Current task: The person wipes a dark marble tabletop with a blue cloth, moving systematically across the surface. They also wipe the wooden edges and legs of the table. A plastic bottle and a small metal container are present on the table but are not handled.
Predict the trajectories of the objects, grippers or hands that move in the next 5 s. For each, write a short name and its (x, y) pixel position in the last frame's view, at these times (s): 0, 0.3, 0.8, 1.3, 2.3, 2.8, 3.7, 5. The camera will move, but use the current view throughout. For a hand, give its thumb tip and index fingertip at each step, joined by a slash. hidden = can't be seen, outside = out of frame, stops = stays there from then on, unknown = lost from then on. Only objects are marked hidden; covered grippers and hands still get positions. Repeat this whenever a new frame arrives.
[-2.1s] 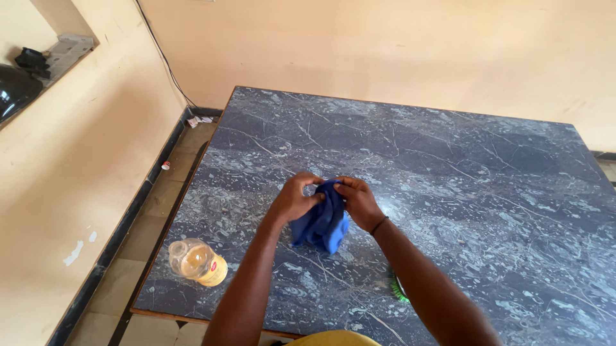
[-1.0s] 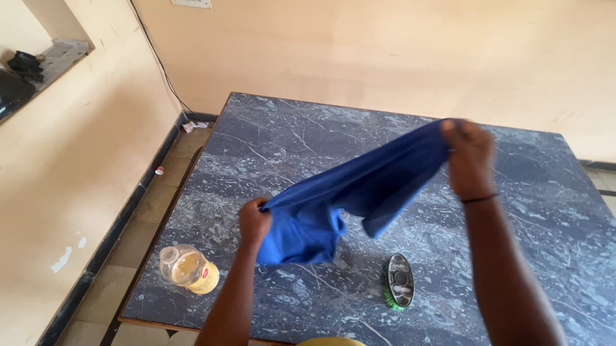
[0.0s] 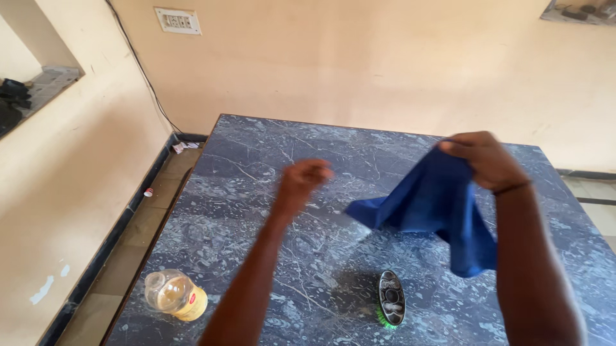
blue cloth: (438, 207) (412, 209) (438, 204) (310, 214) (331, 246) (337, 255) (357, 248) (305, 282)
left hand: (329, 171)/(327, 162) (396, 193)/(393, 180) (310, 226)/(304, 233) (288, 226)/(289, 235) (275, 254)/(274, 260) (316, 240)/(318, 238) (299, 274)/(297, 266) (257, 313)/(254, 310)
right hand: (449, 146)/(441, 150) (404, 157)/(398, 159) (526, 113)/(507, 119) (362, 175)/(357, 179) (341, 220)/(336, 216) (364, 212)/(359, 211) (381, 199)/(377, 190) (360, 285)/(354, 285)

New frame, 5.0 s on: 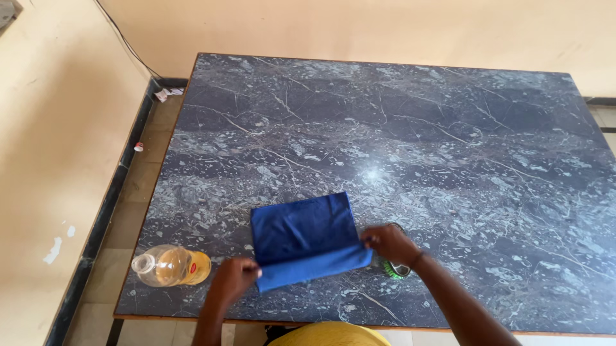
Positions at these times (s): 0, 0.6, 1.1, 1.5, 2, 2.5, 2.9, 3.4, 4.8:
blue cloth: (307, 240) (303, 230) (281, 223) (277, 229) (277, 235) (292, 218) (301, 219) (305, 219) (244, 268)
clear plastic bottle with yellow label: (173, 266) (173, 266) (173, 266) (173, 266) (173, 266) (173, 266) (173, 266) (185, 265) (359, 257)
left hand: (260, 275)/(258, 271) (264, 249)/(244, 247) (269, 249)/(269, 251) (261, 248)/(267, 251) (255, 250)/(269, 256) (308, 240)/(302, 233) (256, 282)/(249, 291) (207, 272)/(183, 257) (253, 303)/(243, 292)
right hand: (365, 240)/(359, 240) (345, 235)/(361, 218) (278, 255)/(276, 226) (280, 264)/(278, 235) (273, 266)/(264, 265) (310, 218)/(291, 226) (298, 239)/(284, 215) (297, 241)/(287, 213) (238, 288)/(220, 262)

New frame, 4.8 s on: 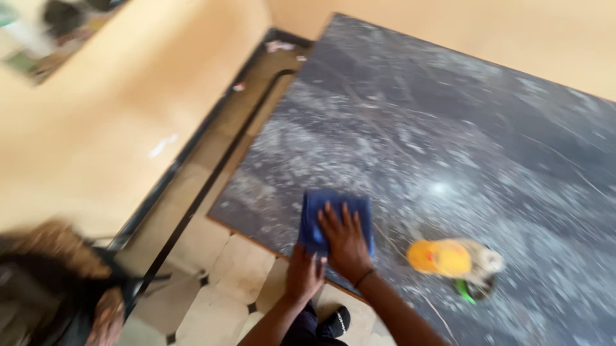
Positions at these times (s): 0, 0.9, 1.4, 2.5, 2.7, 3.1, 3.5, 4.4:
blue cloth: (336, 224) (279, 155) (248, 151) (244, 144) (244, 147) (275, 94) (249, 141) (283, 88)
left hand: (323, 258)/(317, 244) (237, 211)/(227, 193) (220, 187)/(218, 191) (251, 87)/(257, 102) (246, 79)/(251, 94) (263, 92)/(267, 107) (255, 130)/(267, 139) (274, 97)/(286, 116)
right hand: (323, 238)/(318, 209) (264, 170)/(266, 143) (227, 167)/(234, 142) (238, 138)/(252, 133) (247, 139)/(253, 137) (257, 91)/(270, 83) (238, 137)/(249, 128) (265, 97)/(283, 77)

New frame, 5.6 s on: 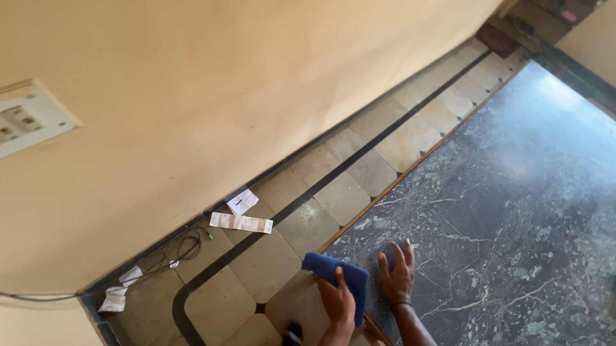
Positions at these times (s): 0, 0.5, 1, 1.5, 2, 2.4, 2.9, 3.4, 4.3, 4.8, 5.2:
blue cloth: (340, 283) (321, 246) (354, 221) (339, 246) (392, 203) (347, 235) (367, 235) (360, 230) (352, 258) (331, 266) (349, 237)
left hand: (338, 270)/(319, 271) (327, 233)/(325, 238) (361, 207)/(361, 221) (344, 231)/(350, 246) (397, 194)/(405, 207) (345, 227)/(359, 227) (368, 223)/(383, 222) (364, 226)/(373, 217) (342, 266)/(353, 261) (330, 270)/(336, 266) (340, 233)/(349, 242)
right hand: (381, 255)/(395, 244) (369, 213)/(390, 206) (382, 190)/(402, 190) (382, 187)/(401, 189) (378, 192)/(396, 194) (374, 211)/(401, 201) (357, 215)/(370, 203) (359, 208)/(378, 205) (354, 201)/(373, 201) (362, 209)/(376, 202) (368, 207)/(382, 200)

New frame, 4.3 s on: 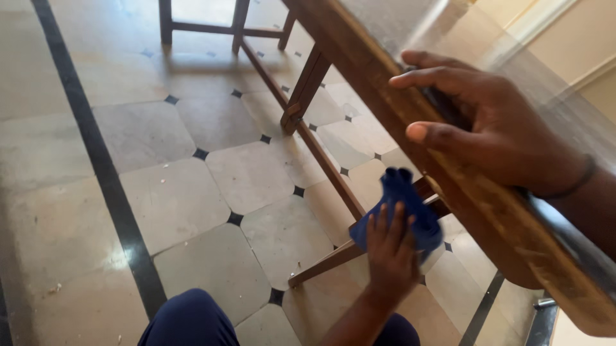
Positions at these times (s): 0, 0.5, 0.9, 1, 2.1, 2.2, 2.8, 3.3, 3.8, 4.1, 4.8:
blue cloth: (398, 217) (322, 261) (389, 207) (409, 196) outside outside outside outside outside outside outside
left hand: (414, 245)/(408, 218) (331, 265)/(322, 253) (378, 224)/(391, 212) (401, 210)/(409, 185) outside outside outside outside outside outside outside
right hand: (413, 138)/(398, 93) (410, 134)/(401, 89) (415, 115)/(405, 70) (421, 106)/(408, 65) (365, 95)/(370, 37) (353, 74)/(360, 14) (318, 23)/outside (298, 34)/(313, 2) outside outside outside

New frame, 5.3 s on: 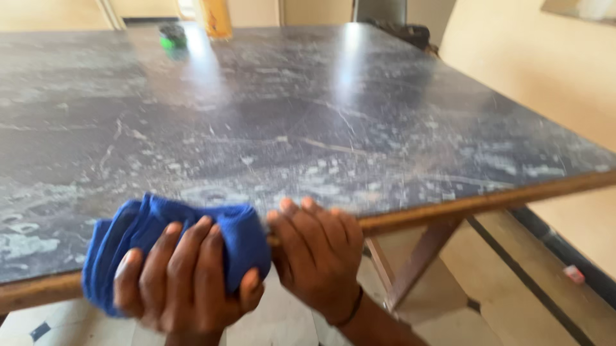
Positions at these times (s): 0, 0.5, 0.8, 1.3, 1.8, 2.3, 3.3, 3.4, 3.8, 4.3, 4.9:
blue cloth: (175, 252) (51, 276) outside outside outside outside outside outside outside outside hidden
left hand: (247, 266)/(212, 237) (103, 289)/(79, 277) outside outside outside outside outside outside outside outside outside
right hand: (269, 234)/(276, 213) (285, 240)/(277, 220) (310, 259)/(303, 227) (158, 314)/(130, 257) outside outside outside outside outside outside outside

